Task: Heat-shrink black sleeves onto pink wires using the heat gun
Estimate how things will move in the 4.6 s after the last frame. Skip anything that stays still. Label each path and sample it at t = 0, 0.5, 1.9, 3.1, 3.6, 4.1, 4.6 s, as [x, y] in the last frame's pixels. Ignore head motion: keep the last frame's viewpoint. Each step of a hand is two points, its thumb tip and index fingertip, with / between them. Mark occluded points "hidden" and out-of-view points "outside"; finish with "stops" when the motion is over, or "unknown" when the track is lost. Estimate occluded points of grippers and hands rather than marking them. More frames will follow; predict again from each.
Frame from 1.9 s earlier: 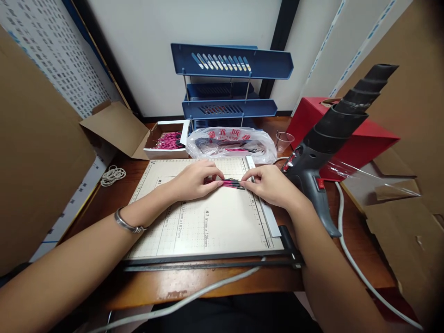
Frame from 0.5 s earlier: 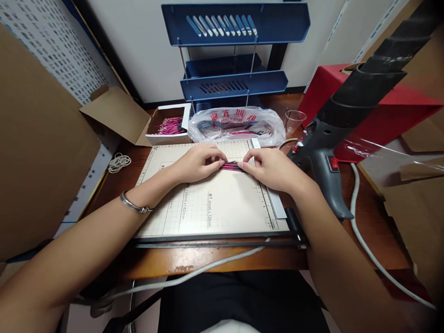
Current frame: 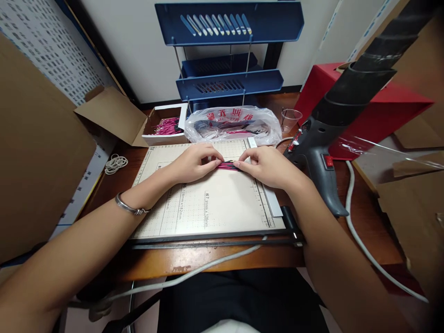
right hand: [235, 164]/[238, 168] [246, 163]/[244, 166] [242, 165]/[239, 166] [241, 165]/[239, 164] [249, 167]/[245, 170] stops

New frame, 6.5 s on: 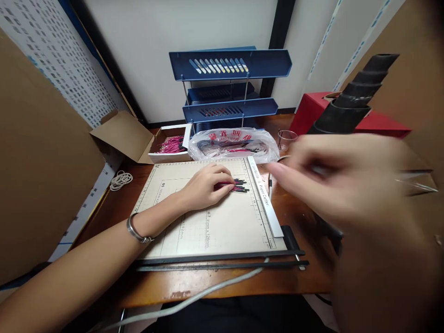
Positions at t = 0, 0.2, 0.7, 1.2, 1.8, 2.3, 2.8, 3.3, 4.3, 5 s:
bunch of pink wires with black sleeves: [234, 186] [235, 187] [238, 185] [239, 186] [239, 186] [238, 186] [231, 188] [231, 190] [233, 185] [244, 190]
left hand: [234, 187]/[236, 188] [232, 191]/[238, 188] [231, 196]/[239, 187] [231, 195]/[240, 187] [233, 198]/[241, 186] [231, 192]/[241, 186] [229, 188]/[237, 186] [230, 192]/[237, 185] [238, 191]/[240, 180] [240, 213]/[250, 187]
right hand: [256, 166]/[271, 178] [241, 181]/[244, 183] [246, 188]/[246, 190] [247, 187]/[247, 191] [249, 189]/[249, 192] [248, 188]/[248, 190] [231, 196]/[238, 197] [245, 193]/[247, 190] [249, 185]/[249, 186] [250, 182]/[250, 184]

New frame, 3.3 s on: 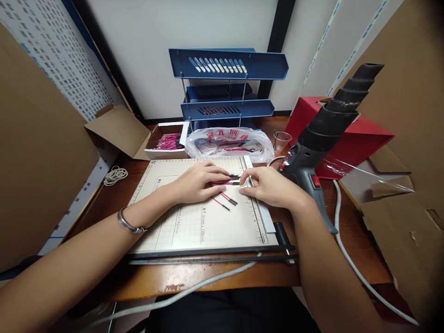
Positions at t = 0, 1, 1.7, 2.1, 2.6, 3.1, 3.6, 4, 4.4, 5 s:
bunch of pink wires with black sleeves: [227, 188] [229, 183] [239, 187] [236, 185] [236, 185] [234, 186] [233, 186] [234, 188] [237, 186] [238, 187]
left hand: [226, 190]/[233, 183] [234, 188]/[236, 177] [235, 210]/[246, 185] [234, 196]/[241, 180] [231, 193]/[240, 180] [232, 194]/[241, 182] [234, 196]/[244, 186] [233, 196]/[243, 185] [233, 194]/[242, 181] [234, 192]/[242, 181]
right hand: [241, 191]/[242, 188] [245, 183]/[245, 184] [246, 180]/[246, 182] [247, 177]/[246, 179] [247, 177]/[247, 179] [241, 180]/[242, 179] [235, 189]/[238, 183] [243, 184]/[244, 183] [243, 181]/[245, 181] [243, 180]/[244, 180]

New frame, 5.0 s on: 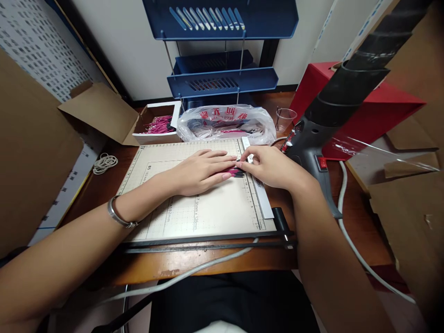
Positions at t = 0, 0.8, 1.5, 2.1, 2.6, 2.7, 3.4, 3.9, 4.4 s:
right hand: [240, 165]/[241, 164] [231, 175]/[232, 170] [223, 181]/[226, 173] [238, 162]/[241, 164] [240, 158]/[241, 163] [240, 158]/[241, 163] [242, 159]/[243, 164] [240, 159]/[242, 164] [243, 157]/[242, 163]

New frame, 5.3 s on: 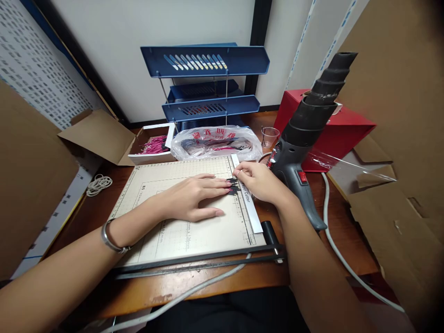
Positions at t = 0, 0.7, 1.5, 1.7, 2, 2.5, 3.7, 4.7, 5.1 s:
bunch of pink wires with black sleeves: [231, 187] [225, 187] [224, 188] [225, 186] [226, 187] [225, 187] [224, 188] [221, 188] [220, 188]
left hand: [222, 215]/[237, 194] [218, 193]/[228, 181] [220, 198]/[231, 183] [220, 196]/[230, 183] [220, 194]/[230, 183] [220, 195]/[230, 184] [219, 196]/[230, 183] [220, 196]/[233, 186] [221, 195]/[232, 187]
right hand: [235, 170]/[235, 178] [231, 176]/[233, 178] [231, 166]/[237, 181] [233, 170]/[233, 181] [230, 173]/[229, 180] [231, 172]/[229, 176] [229, 174]/[229, 178] [224, 179]/[224, 182] [222, 183]/[223, 184]

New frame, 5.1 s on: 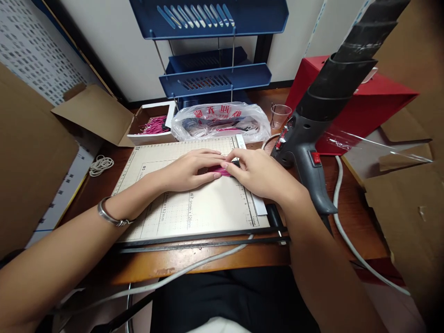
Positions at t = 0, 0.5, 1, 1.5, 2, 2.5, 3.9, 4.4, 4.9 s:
bunch of pink wires with black sleeves: [221, 170] [229, 166] [227, 169] [224, 169] [227, 169] stops
right hand: [224, 164]/[225, 166] [222, 169]/[223, 168] [220, 170]/[219, 170] [231, 155]/[232, 155] [237, 153]/[235, 155] [238, 160]/[237, 163] [236, 161]/[237, 164] stops

